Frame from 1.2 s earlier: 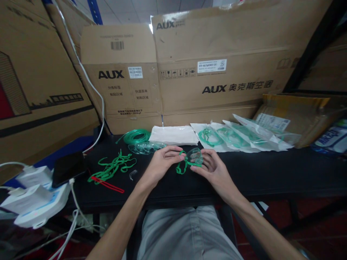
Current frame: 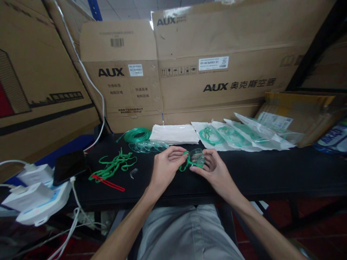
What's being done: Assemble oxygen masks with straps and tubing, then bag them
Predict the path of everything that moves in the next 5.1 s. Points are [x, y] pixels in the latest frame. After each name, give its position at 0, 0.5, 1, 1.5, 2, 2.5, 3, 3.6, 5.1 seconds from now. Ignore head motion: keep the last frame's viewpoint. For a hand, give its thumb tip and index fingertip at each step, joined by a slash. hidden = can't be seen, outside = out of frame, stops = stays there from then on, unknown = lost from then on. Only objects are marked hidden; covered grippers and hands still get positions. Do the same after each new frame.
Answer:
clear oxygen mask: [196, 158] [197, 160] [188, 163] [193, 174] [193, 174] [192, 174] [190, 177] [182, 169] [197, 166]
green elastic strap: [184, 164] [185, 165] [183, 161] [187, 166] [183, 166] [182, 168] [184, 169] [177, 165] [190, 182]
left hand: [189, 156]/[186, 153] [190, 157]/[187, 152] [186, 158]/[184, 150] [192, 166]/[196, 157] [191, 169]/[188, 166] [196, 168]/[192, 162] [191, 172]/[189, 168] [180, 165]/[180, 163] [149, 129]/[145, 127]
right hand: [191, 168]/[202, 157] [190, 170]/[201, 158] [191, 168]/[191, 161] [192, 165]/[191, 165] [194, 163]/[193, 166] [194, 165]/[193, 167] [193, 165]/[192, 169] [196, 160]/[197, 160] [192, 164]/[189, 161]

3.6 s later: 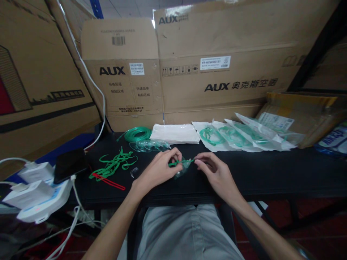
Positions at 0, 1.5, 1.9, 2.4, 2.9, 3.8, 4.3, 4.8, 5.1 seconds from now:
clear oxygen mask: [183, 168] [198, 165] [196, 165] [197, 166] [197, 167] [197, 167] [197, 166] [204, 160] [186, 179]
green elastic strap: [178, 165] [190, 182] [190, 183] [190, 184] [190, 184] [191, 184] [191, 184] [195, 177] [187, 201]
coiled green oxygen tube: hidden [138, 134] [138, 134] [140, 134] [139, 124] [141, 132] [147, 130] [161, 125] [177, 120]
left hand: [181, 164]/[180, 162] [149, 128]/[145, 126] [147, 132]/[143, 129] [146, 125]/[143, 125] [134, 107]/[133, 109] [149, 120]/[148, 122] unknown
right hand: [196, 160]/[197, 160] [192, 164]/[189, 161] [191, 166]/[188, 162] [190, 167]/[187, 163] [190, 167]/[187, 164] [190, 167]/[187, 163] [191, 167]/[187, 163] [202, 157]/[197, 157] [180, 183]/[179, 175]

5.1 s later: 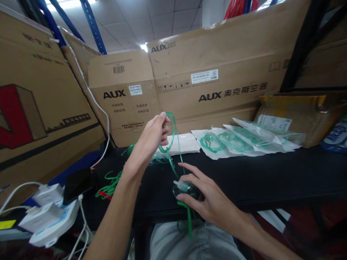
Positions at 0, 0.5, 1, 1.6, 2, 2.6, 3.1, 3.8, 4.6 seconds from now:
clear oxygen mask: [185, 191] [187, 191] [208, 188] [224, 190] [221, 181] [213, 187] [206, 191] [205, 188] [207, 175]
green elastic strap: [188, 214] [188, 215] [204, 211] [229, 216] hidden hidden hidden hidden [208, 194]
coiled green oxygen tube: [169, 137] [180, 148] [192, 161] [190, 179] [191, 180] [188, 178] [188, 177] [186, 175] [185, 177]
left hand: [164, 113]/[168, 122] [182, 133]/[184, 148] [198, 166]/[197, 172] [169, 173]/[171, 175] [171, 177]/[173, 174] [168, 174]/[174, 174] [188, 183]/[185, 185] [191, 184]/[191, 188] [180, 176]/[187, 177]
right hand: [179, 196]/[179, 188] [180, 189]/[179, 185] [207, 175]/[199, 180] [218, 184]/[219, 190] [213, 181]/[209, 177] unknown

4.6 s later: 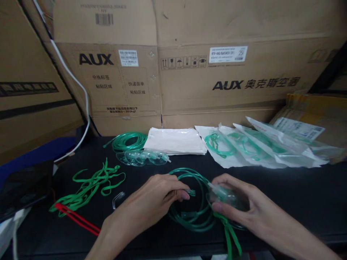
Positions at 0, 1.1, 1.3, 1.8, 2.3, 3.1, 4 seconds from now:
clear oxygen mask: [227, 199] [217, 201] [215, 196] [214, 199] [212, 203] [213, 201] [215, 210]
green elastic strap: [230, 235] [225, 241] [225, 243] [219, 237] [220, 240] [219, 242] [219, 243]
left hand: [182, 192]/[193, 194] [190, 193]/[197, 193] [189, 189]/[194, 187] [190, 191]/[194, 189] [192, 189]/[194, 189] [186, 187]/[195, 193] [187, 186]/[197, 194]
right hand: [209, 200]/[208, 193] [201, 213]/[199, 201] [197, 208]/[197, 198] [198, 208]/[197, 201] [204, 200]/[207, 216] [200, 207]/[194, 201] [208, 204]/[203, 217]

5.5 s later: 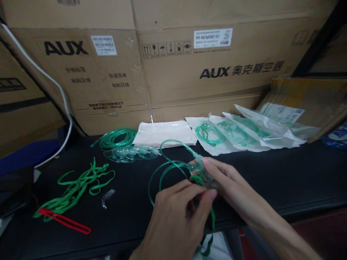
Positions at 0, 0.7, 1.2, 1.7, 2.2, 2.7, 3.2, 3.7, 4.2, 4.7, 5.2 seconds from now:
clear oxygen mask: [203, 173] [196, 169] [200, 172] [198, 171] [185, 162] [187, 165] [186, 163] [190, 164] [192, 164] [196, 167] [192, 167]
green elastic strap: [209, 220] [202, 213] [196, 210] [197, 215] [192, 201] [190, 202] [193, 200] [196, 203] [196, 205] [199, 207] [207, 205]
coiled green oxygen tube: [171, 173] [169, 171] [169, 168] [169, 168] [167, 166] [167, 166] [165, 165] [166, 165] [167, 164] [170, 164] [170, 162]
metal nose clip: hidden hidden hidden [206, 180] [200, 201] [197, 200] [199, 187] [201, 172] [198, 177] [197, 179] [200, 183]
left hand: [209, 190]/[209, 204] [204, 173]/[203, 186] [201, 180]/[204, 185] [204, 184]/[204, 184] [191, 169]/[190, 173] [192, 170]/[191, 172] [190, 168]/[191, 170] [197, 175]/[198, 171] [197, 178]/[199, 171] [194, 175]/[199, 176] [203, 179]/[204, 177]
right hand: [202, 160]/[193, 170] [211, 171]/[195, 164] [205, 182]/[199, 169] [206, 184]/[197, 174] [206, 214]/[196, 203] [204, 201]/[188, 205] [216, 198]/[200, 195] [214, 180]/[207, 182] [221, 187]/[202, 184] [232, 191]/[202, 184] [217, 190]/[200, 185]

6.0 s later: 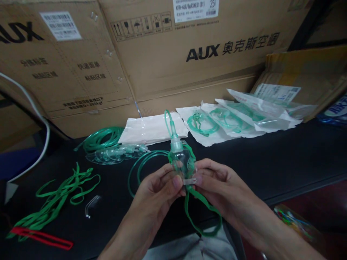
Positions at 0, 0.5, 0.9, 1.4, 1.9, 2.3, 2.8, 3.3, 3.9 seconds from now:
clear oxygen mask: [182, 163] [181, 164] [181, 163] [181, 162] [176, 163] [173, 168] [175, 174] [180, 178] [182, 175]
green elastic strap: [202, 212] [205, 204] [201, 203] [198, 193] [194, 196] [193, 196] [199, 202] [200, 214] [196, 167]
metal nose clip: [189, 181] [188, 178] [187, 176] [185, 173] [185, 174] [191, 179] [197, 192] [200, 200] [196, 192]
left hand: [186, 176]/[188, 165] [187, 175]/[186, 168] [187, 172]/[184, 176] [182, 169]/[181, 175] [183, 168]/[174, 171] [186, 174]/[172, 175] [196, 188]/[170, 182] [199, 191]/[172, 185] [191, 180]/[179, 182]
right hand: [193, 185]/[192, 172] [188, 187]/[197, 168] [186, 183]/[190, 171] [185, 182]/[185, 171] [186, 185]/[183, 174] [194, 181]/[188, 186] [204, 190]/[200, 193] [204, 201]/[203, 204] [198, 193]/[195, 192]

